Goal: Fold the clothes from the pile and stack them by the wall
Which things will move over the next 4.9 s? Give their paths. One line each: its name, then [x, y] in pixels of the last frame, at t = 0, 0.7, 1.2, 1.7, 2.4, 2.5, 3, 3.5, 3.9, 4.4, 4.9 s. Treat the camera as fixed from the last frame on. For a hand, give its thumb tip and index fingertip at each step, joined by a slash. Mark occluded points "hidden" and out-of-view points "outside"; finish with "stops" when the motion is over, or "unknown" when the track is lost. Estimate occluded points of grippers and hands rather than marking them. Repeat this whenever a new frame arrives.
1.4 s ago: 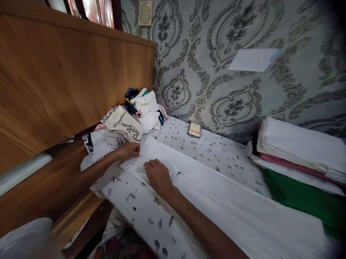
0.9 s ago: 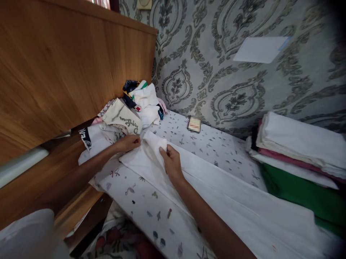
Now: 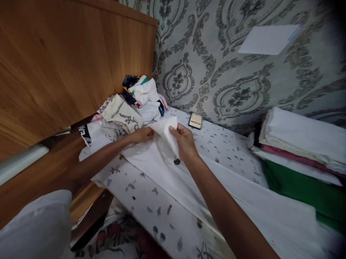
white T-shirt: [222, 191] [212, 185] [211, 183] [219, 190] [222, 192] [227, 196] [201, 191] [198, 184] [204, 188] [216, 197] [220, 196]
left hand: [152, 137]/[153, 137] [159, 134]/[161, 132] [165, 152]/[168, 143] [148, 139]/[151, 139] [148, 155]/[148, 155] [150, 152]/[149, 152] unknown
right hand: [168, 126]/[168, 126] [175, 116]/[175, 116] [173, 115]/[174, 114] [154, 143]/[155, 149] [169, 167]/[166, 166] [171, 164]/[169, 166] [195, 165]/[203, 157] [262, 212]/[259, 202] [303, 230]/[285, 222] outside outside

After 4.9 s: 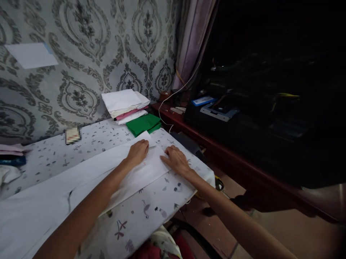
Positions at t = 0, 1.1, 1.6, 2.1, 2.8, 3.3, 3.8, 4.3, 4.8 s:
white T-shirt: [105, 178] [107, 180] [106, 180] [96, 185] [122, 169] [119, 172] [123, 171] stops
left hand: [147, 147]/[148, 149] [53, 171]/[55, 162] [1, 207]/outside outside [109, 145]/[105, 149] [101, 194]/[105, 175] [75, 164]/[76, 163] [74, 162]/[74, 166] [71, 169]/[73, 169]
right hand: [162, 156]/[165, 155] [121, 181]/[117, 179] outside outside [104, 196]/[107, 188] [107, 196]/[111, 190] [96, 171]/[95, 161] [93, 171]/[100, 158] [94, 171]/[97, 162]

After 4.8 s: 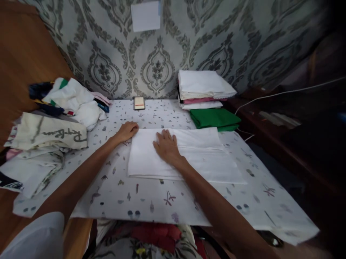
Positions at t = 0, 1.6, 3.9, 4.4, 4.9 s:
right hand: [155, 141]/[157, 134] [137, 138]/[139, 130] [210, 133]/[186, 131] [216, 134]/[203, 131] [209, 154]/[207, 146]

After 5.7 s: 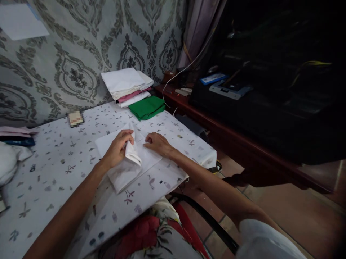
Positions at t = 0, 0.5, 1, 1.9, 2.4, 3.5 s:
white T-shirt: [128, 157] [128, 157] [127, 153] [129, 157] [129, 157] [121, 150]
left hand: [129, 148]/[133, 145] [135, 143]/[140, 143] [152, 153]/[154, 143] [102, 138]/[103, 141] [107, 138]/[105, 141] [92, 152]/[97, 152]
right hand: [146, 145]/[146, 143] [144, 143]/[143, 141] [151, 133]/[149, 134] [124, 134]/[125, 128] [124, 133]/[123, 130] [139, 135]/[140, 133]

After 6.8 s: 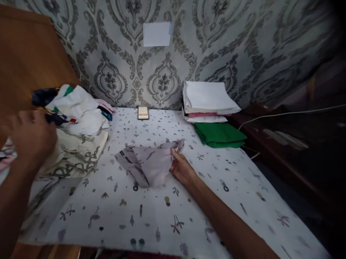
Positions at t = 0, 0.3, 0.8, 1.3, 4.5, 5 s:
gray printed T-shirt: [150, 164] [150, 163] [155, 162] [164, 164] [169, 64] [162, 165]
right hand: [169, 146]/[167, 151] [170, 149]/[170, 151] [174, 149]/[175, 154] [216, 163]/[213, 165] [276, 30]/[290, 14] [230, 198]/[229, 204]

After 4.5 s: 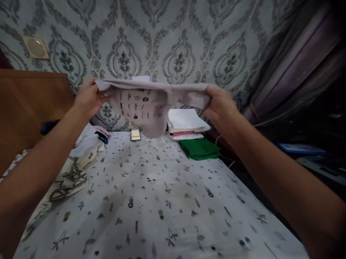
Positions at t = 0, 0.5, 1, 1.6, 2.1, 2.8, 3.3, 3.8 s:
gray printed T-shirt: [149, 104] [150, 173] [151, 185] [154, 189] [150, 189] [148, 193] [147, 194] [146, 191]
left hand: [107, 86]/[100, 84] [107, 180]/[104, 181] [109, 205]/[102, 203] [131, 221]/[132, 217] [170, 244]/[171, 249] [139, 163]/[139, 156] [134, 153]/[135, 149] [124, 149]/[122, 150]
right hand: [201, 89]/[202, 84] [203, 195]/[205, 201] [205, 233]/[202, 228] [209, 254]/[204, 257] outside [160, 164]/[160, 157] [159, 145]/[162, 144] [160, 137]/[160, 138]

